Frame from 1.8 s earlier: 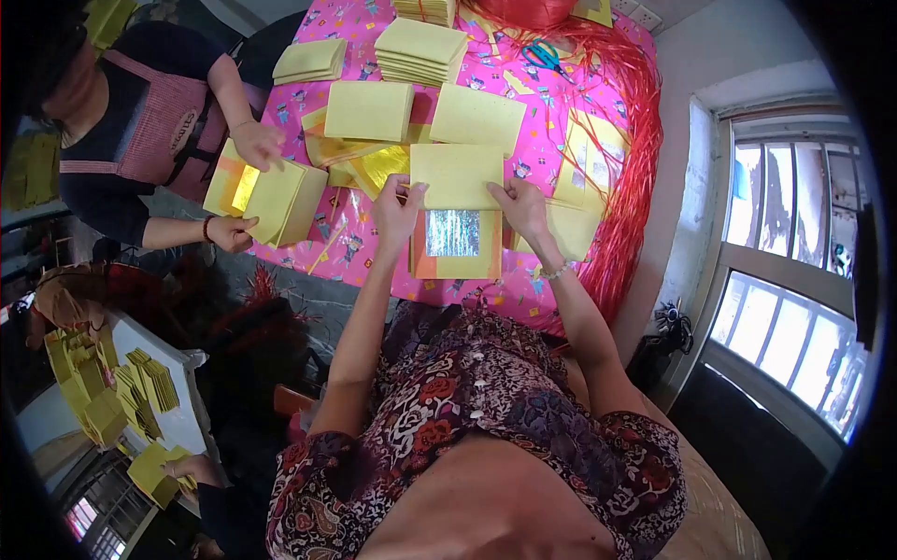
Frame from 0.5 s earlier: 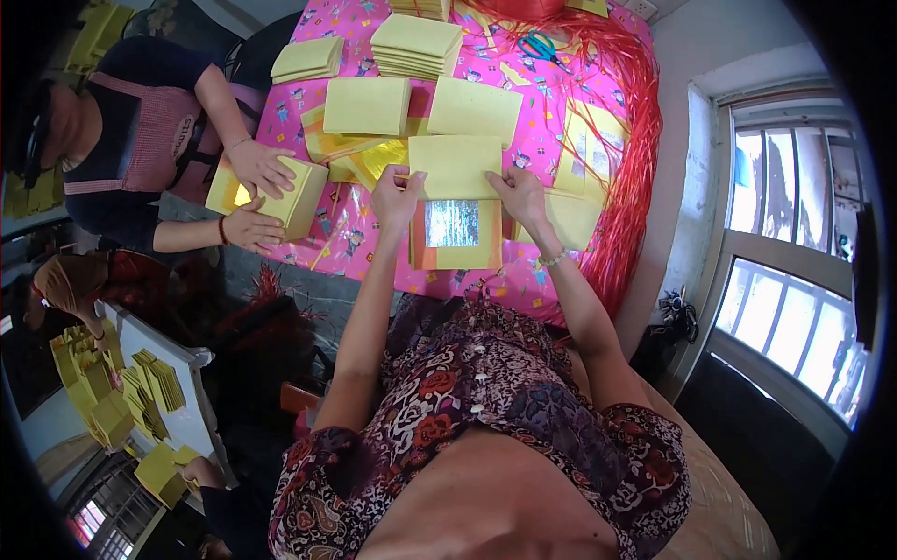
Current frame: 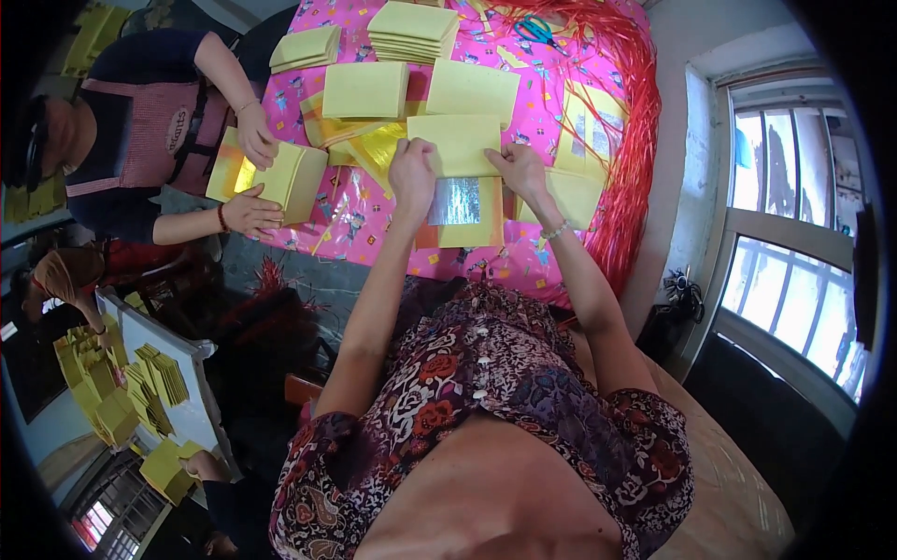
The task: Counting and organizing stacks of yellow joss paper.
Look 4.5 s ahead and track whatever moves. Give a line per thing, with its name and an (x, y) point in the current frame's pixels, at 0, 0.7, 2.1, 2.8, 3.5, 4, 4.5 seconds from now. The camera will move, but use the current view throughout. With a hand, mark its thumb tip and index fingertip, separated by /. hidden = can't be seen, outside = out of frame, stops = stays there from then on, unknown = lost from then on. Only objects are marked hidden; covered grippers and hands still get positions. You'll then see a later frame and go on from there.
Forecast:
left hand: (430, 153)/(425, 148) (455, 162)/(433, 145) (452, 169)/(429, 150) (427, 168)/(427, 154) (429, 174)/(431, 160) (423, 172)/(428, 157) (422, 166)/(424, 150)
right hand: (486, 152)/(501, 166) (475, 157)/(488, 147) (462, 171)/(468, 155) (472, 169)/(477, 155) (493, 176)/(493, 162) (495, 173)/(494, 162) (454, 167)/(464, 151)

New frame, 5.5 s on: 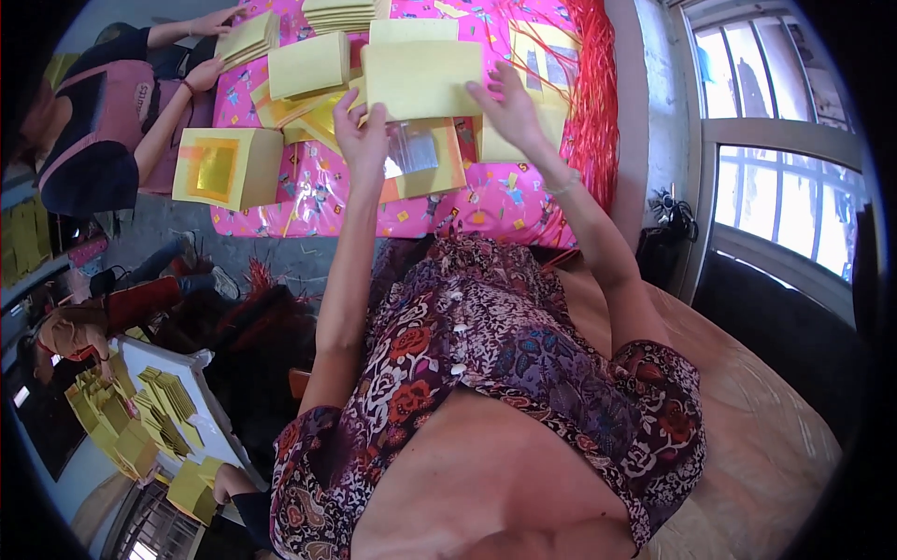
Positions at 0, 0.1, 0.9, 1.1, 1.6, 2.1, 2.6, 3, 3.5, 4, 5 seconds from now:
bundle of yellow joss paper: (423, 80) (454, 84) (502, 129) (501, 129) (508, 128) (513, 127) (512, 126) (515, 126) (503, 126) (528, 130) (528, 130)
left hand: (379, 104)/(355, 92) (408, 107)/(385, 90) (481, 166)/(473, 164) (479, 165)/(471, 162) (496, 163)/(463, 138) (503, 167)/(470, 139) (501, 164)/(468, 136) (516, 171)/(514, 137) (492, 177)/(502, 146) (456, 203)/(464, 179) (375, 199)/(373, 193)
right hand: (468, 88)/(494, 63) (496, 97)/(510, 86) (529, 133)/(531, 129) (527, 133)/(531, 127) (534, 134)/(541, 126) (540, 133)/(548, 127) (538, 133)/(547, 125) (541, 134)/(551, 128) (522, 144)/(530, 125) (503, 136)/(509, 120) (417, 186)/(423, 176)

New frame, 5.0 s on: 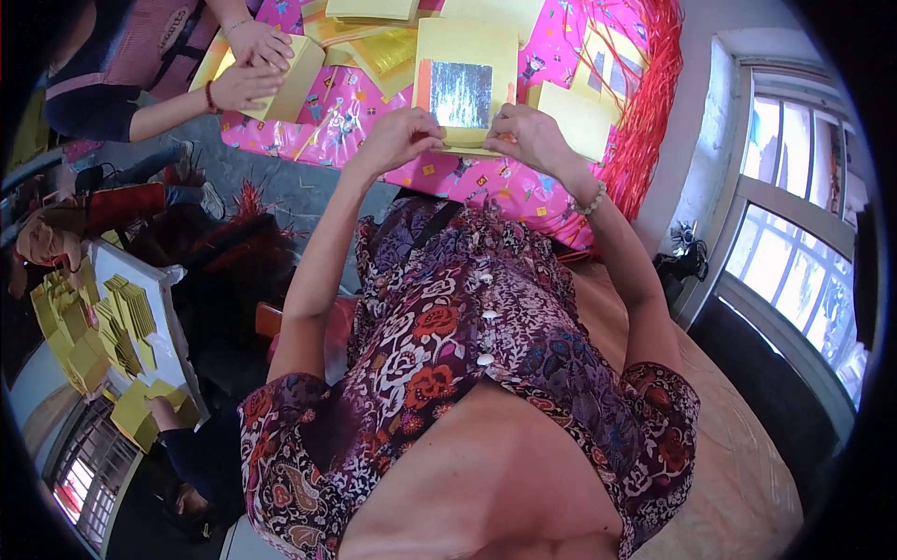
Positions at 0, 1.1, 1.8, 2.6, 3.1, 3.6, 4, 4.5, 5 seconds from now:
bundle of yellow joss paper: (464, 87) (463, 76) (470, 73) (472, 67) (475, 71) (477, 69) (477, 69) (474, 63) (477, 61)
left hand: (438, 145)/(437, 138) (435, 124)/(434, 124) (427, 89)/(423, 76) (435, 47)/(419, 35) (442, 50)/(419, 23) (446, 48)/(424, 17) (446, 51)/(430, 20) (445, 50)/(448, 40) (488, 77)/(463, 54)
right hand: (490, 145)/(498, 137) (485, 123)/(495, 120) (529, 136)/(527, 97) (535, 58)/(557, 81) (544, 59)/(566, 79) (545, 57)/(561, 72) (541, 63)/(561, 81) (534, 65)/(553, 78) (543, 60)/(568, 63)

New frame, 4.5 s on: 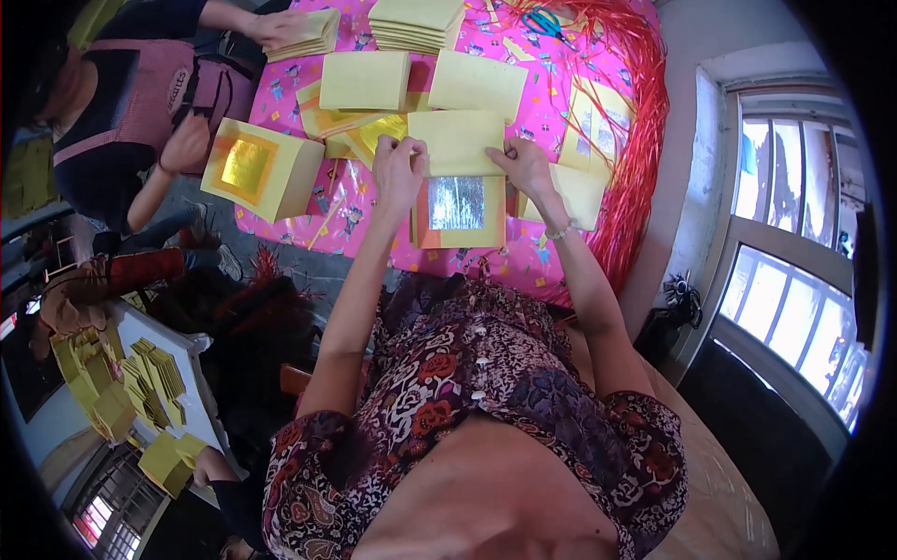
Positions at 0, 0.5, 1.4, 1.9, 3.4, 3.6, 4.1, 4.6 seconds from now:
bundle of yellow joss paper: (455, 143) (459, 145) (456, 148) (451, 149) (461, 141) (462, 139) (563, 158) (565, 183)
left hand: (419, 153)/(420, 145) (455, 168)/(435, 151) (459, 175)/(434, 154) (453, 176)/(429, 154) (423, 160)/(405, 154) (435, 151)/(416, 145) (539, 166)/(524, 148) (548, 218)/(543, 207)
right hand: (488, 153)/(506, 160) (494, 148)/(514, 147) (488, 174)/(496, 171) (465, 168)/(472, 158) (474, 176)/(475, 162) (475, 174)/(480, 164) (588, 173)/(583, 166) (588, 189)/(588, 180)

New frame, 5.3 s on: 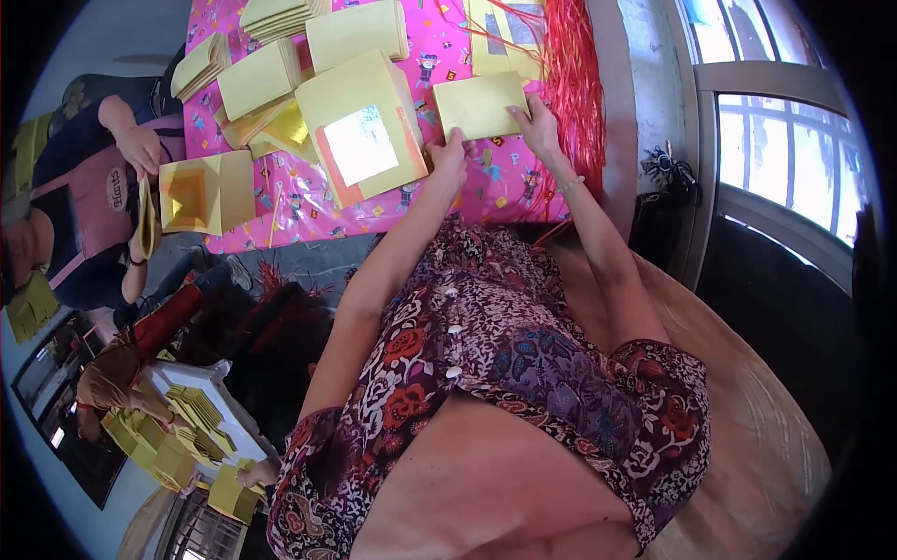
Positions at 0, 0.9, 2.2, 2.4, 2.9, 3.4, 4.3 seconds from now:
bundle of yellow joss paper: (359, 130) (359, 130) (333, 137) (337, 134) (338, 134) (340, 135) (328, 134)
left hand: (457, 126)/(452, 131) (446, 125)/(425, 121) (352, 210)/(342, 182) (348, 205)/(340, 181) (339, 191)/(341, 187) (337, 188)/(340, 185) (317, 202)/(306, 172)
right hand: (508, 108)/(517, 102) (501, 107)/(510, 105) (376, 194)/(361, 164) (378, 190)/(365, 164) (374, 176)/(383, 165) (371, 174)/(381, 162) (355, 170)/(368, 158)

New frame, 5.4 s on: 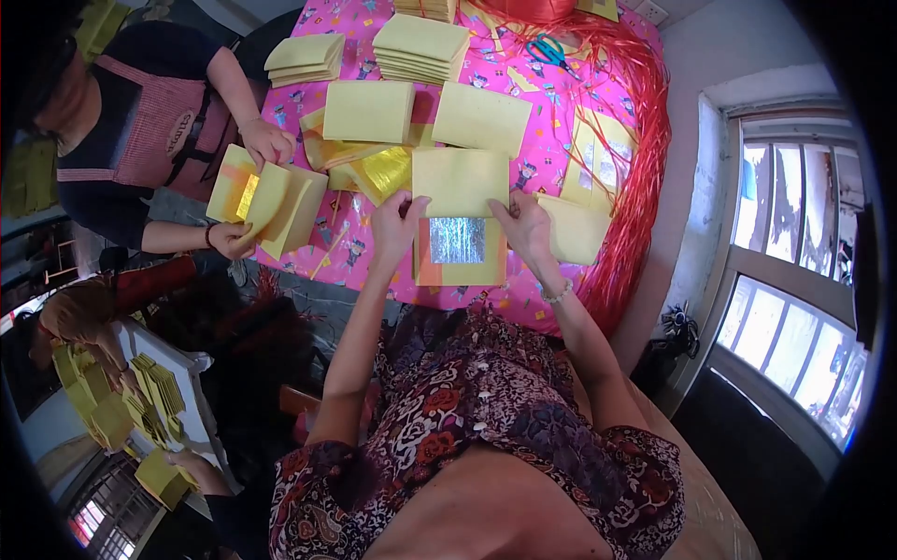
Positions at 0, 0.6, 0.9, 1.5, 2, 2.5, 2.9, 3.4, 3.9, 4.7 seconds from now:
left hand: (425, 199)/(415, 205) (424, 195)/(414, 199) (426, 192)/(416, 198) (424, 193)/(414, 199) (433, 192)/(422, 188) (469, 212)/(448, 197) (467, 208)/(445, 195) (470, 211)/(448, 194) (467, 209)/(447, 192) (437, 208)/(433, 194)
right hand: (492, 204)/(510, 212) (493, 200)/(512, 209) (495, 200)/(513, 210) (491, 200)/(508, 208) (495, 202)/(511, 208) (497, 202)/(512, 207) (486, 209)/(496, 205) (493, 211)/(500, 210) (499, 210)/(504, 207) (473, 209)/(480, 200)

